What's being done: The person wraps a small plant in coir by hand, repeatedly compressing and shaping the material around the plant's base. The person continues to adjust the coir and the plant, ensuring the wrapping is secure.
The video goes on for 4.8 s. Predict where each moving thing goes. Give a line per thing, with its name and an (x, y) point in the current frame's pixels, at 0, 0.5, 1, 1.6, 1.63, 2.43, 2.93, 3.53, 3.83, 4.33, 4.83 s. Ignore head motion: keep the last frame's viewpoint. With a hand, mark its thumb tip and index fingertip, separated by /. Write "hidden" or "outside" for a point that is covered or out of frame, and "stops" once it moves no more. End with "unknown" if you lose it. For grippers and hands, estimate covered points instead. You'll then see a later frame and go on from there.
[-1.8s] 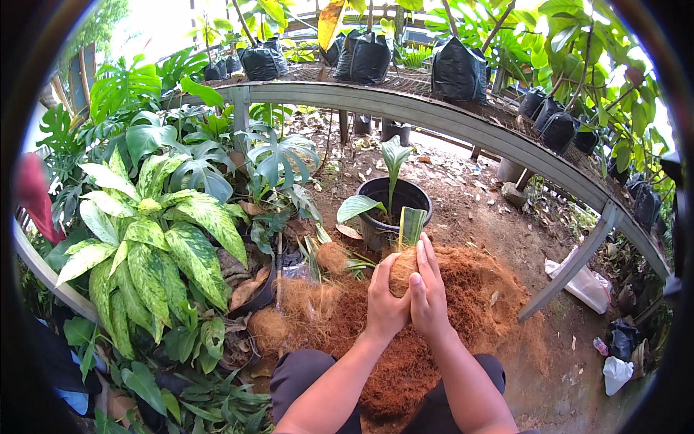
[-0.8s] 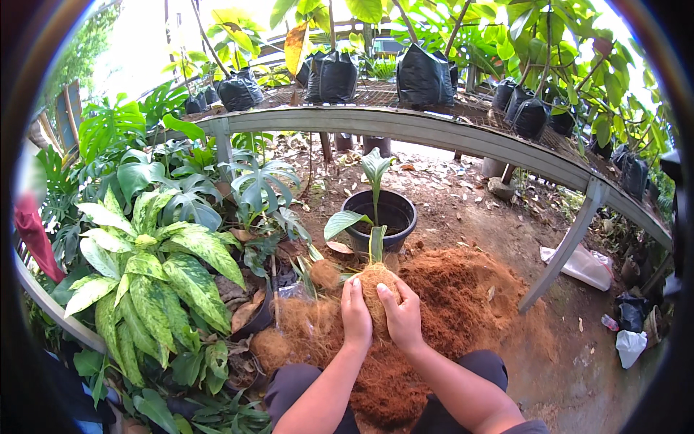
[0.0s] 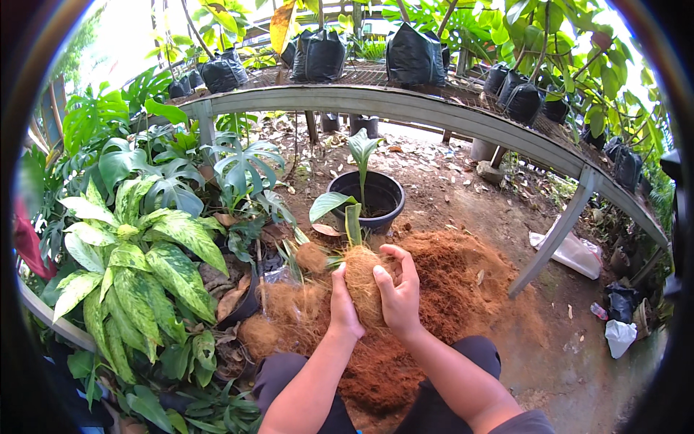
coir-wrapped snake plant cutting: (363, 282) (358, 270) (357, 277) (356, 276) (357, 275) (338, 264) (336, 275) (329, 277) (339, 279) (355, 277) (313, 263)
left hand: (340, 263)/(366, 257) (340, 263)/(356, 255) (337, 262)/(360, 257) (335, 257)/(361, 259) (334, 257)/(358, 259) (316, 252)/(336, 251) (317, 257)/(336, 253) (323, 265)/(336, 254) (320, 258)/(340, 253) (327, 256)/(354, 253) (279, 245)/(306, 237)
right hand: (378, 269)/(378, 253) (359, 272)/(367, 245) (364, 276)/(367, 249) (353, 276)/(354, 259) (354, 274)/(355, 258) (352, 251)/(341, 244) (347, 264)/(339, 251) (344, 263)/(344, 234) (357, 256)/(341, 244) (405, 243)/(383, 236) (427, 270)/(415, 275)

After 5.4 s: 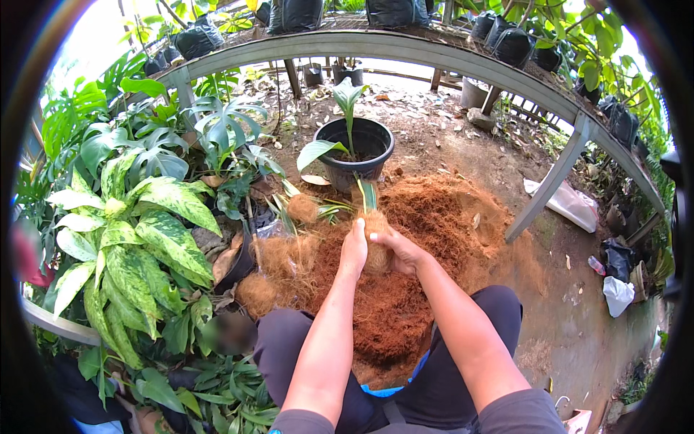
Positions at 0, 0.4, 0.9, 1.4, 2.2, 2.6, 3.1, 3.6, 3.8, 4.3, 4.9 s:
coir-wrapped snake plant cutting: (375, 237) (383, 224) (408, 189) (392, 194) (384, 187) stops
clump of brown coco peat: hidden hidden hidden hidden hidden hidden hidden (373, 293) (358, 284) (322, 278) (340, 275)
left hand: (355, 217)/(370, 224) (367, 212)/(359, 224) (363, 222)/(356, 219) (359, 222)/(350, 210) (341, 228)/(335, 226) (341, 227)/(331, 223) (351, 221)/(340, 217) (363, 292)/(364, 296) (342, 288)/(353, 290) (301, 269)/(318, 253) (323, 261)/(338, 248)
right hand: (371, 233)/(368, 221) (378, 233)/(378, 219) (401, 197)/(414, 187) (387, 203)/(399, 191) (377, 202)/(395, 186) (388, 189)/(407, 180) (392, 260)/(407, 248) (376, 282)/(378, 273) (358, 263)/(357, 265) (324, 268)/(318, 259) (325, 276)/(328, 253)

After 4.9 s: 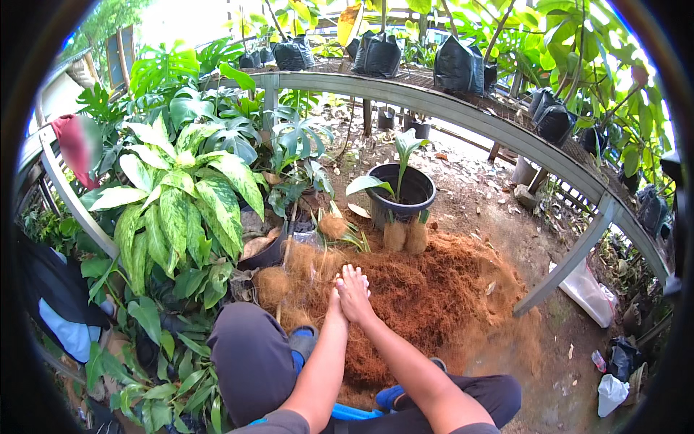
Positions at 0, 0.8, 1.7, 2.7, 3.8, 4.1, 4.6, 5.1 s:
green snake plant leaf cutting: (364, 242) (364, 242) (385, 235) (352, 277) (349, 253) (351, 251) (355, 249) (379, 257)
clump of brown coco peat: (349, 291) (362, 322) (355, 306) (355, 300) (363, 289) (375, 276) (381, 279) (387, 290)
left hand: (339, 275)/(356, 269) (351, 307)/(367, 303) (343, 291)/(358, 285) (344, 276)/(365, 278) (365, 261)/(377, 264) (372, 252)/(385, 256) (372, 253)/(370, 271) (371, 268)/(391, 278)
right hand: (336, 283)/(346, 268) (373, 253)/(375, 255) (385, 238)/(384, 234) (350, 255)/(354, 252) (347, 288)/(351, 266) (372, 264)/(380, 245) (399, 247)/(391, 248) (386, 315)/(397, 311)

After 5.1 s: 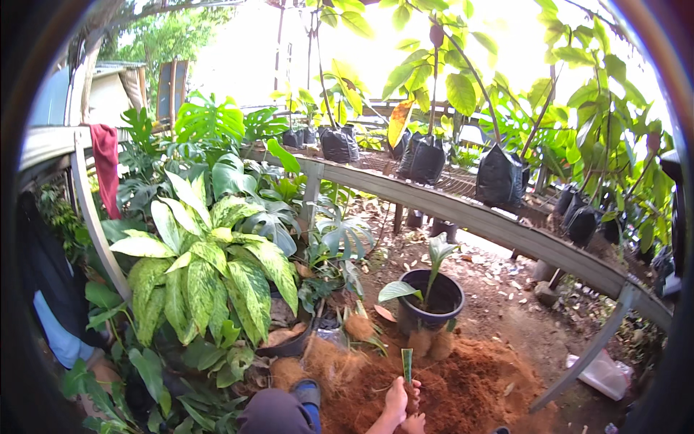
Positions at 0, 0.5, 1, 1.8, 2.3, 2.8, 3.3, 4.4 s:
green snake plant leaf cutting: (408, 367) (395, 356) (373, 331) (376, 346) (388, 347) (399, 333) (385, 344) (379, 351)
clump of brown coco peat: (412, 397) (403, 390) (385, 367) (397, 374) (412, 371) (405, 371) (393, 381) (392, 384)
left hand: (399, 377)/(418, 386) (409, 365)/(403, 378) (393, 341)/(388, 353) (392, 351)/(397, 363) (400, 350)/(413, 361) (398, 344)/(417, 351) (397, 352)/(398, 366) (391, 362)/(396, 370)
right hand: (401, 416)/(413, 412) (382, 431)/(386, 429) (441, 362)/(430, 366) (448, 347)/(438, 347) (428, 359)/(423, 352) (406, 364)/(406, 350) (391, 375)/(399, 359) (396, 375)/(397, 358)

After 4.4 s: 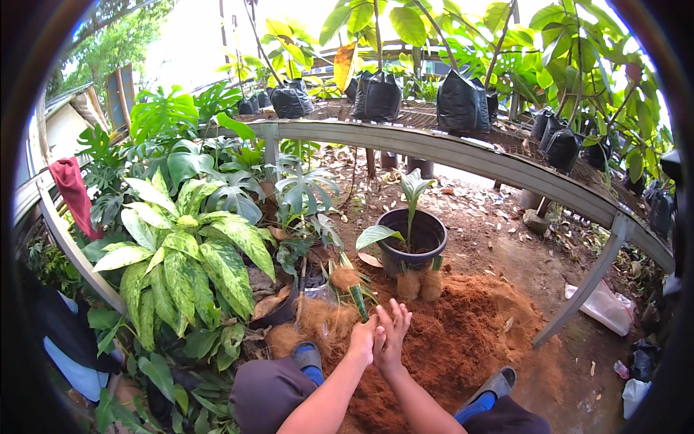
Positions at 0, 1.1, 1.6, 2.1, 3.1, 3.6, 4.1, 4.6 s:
green snake plant leaf cutting: (359, 303) (376, 295) (368, 293) (367, 303) (361, 289) (362, 291) (363, 286) (367, 286)
clump of brown coco peat: (378, 336) (395, 327) (390, 325) (388, 331) (376, 322) stops
left hand: (375, 313)/(381, 320) (386, 307)/(396, 312) (374, 302)/(389, 311) (368, 308)/(386, 316) (357, 298)/(390, 299) (357, 298)/(388, 298) (357, 295)/(384, 298) (363, 295)/(394, 296)
right hand: (378, 326)/(378, 309) (386, 389)/(392, 383) (417, 321)/(409, 330) (423, 294)/(411, 302) (374, 319)/(374, 304) stops

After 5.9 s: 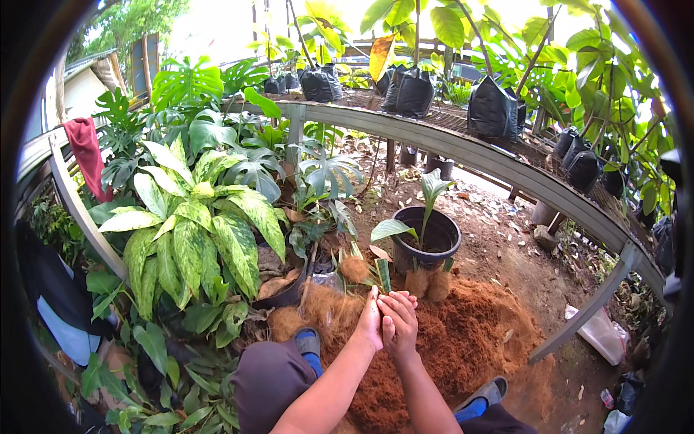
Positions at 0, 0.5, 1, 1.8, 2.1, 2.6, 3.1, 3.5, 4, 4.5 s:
green snake plant leaf cutting: (384, 277) (374, 278) (364, 283) (359, 281) (369, 284) (379, 297) (391, 289) (390, 288) (391, 291) (389, 294)
clump of brown coco peat: (388, 315) (390, 318) (391, 318) (381, 311) (387, 314) (396, 323) (397, 324) (397, 322) (397, 327) (397, 331)
left hand: (369, 285)/(405, 292) (383, 289)/(395, 295) (377, 288)/(386, 298) (365, 290)/(383, 295) (369, 290)/(390, 297) (375, 301)/(399, 310) (379, 297)/(407, 303) (385, 294)/(408, 299) (387, 297)/(414, 309) (391, 303)/(412, 311)
right hand: (386, 318)/(382, 301) (388, 311)/(386, 296) (417, 319)/(418, 298) (373, 396)/(373, 389) (396, 365)/(400, 371) (432, 300)/(427, 302) (400, 314)/(400, 304) (401, 317)/(403, 300) (393, 323)/(395, 310) (395, 329)/(397, 315)

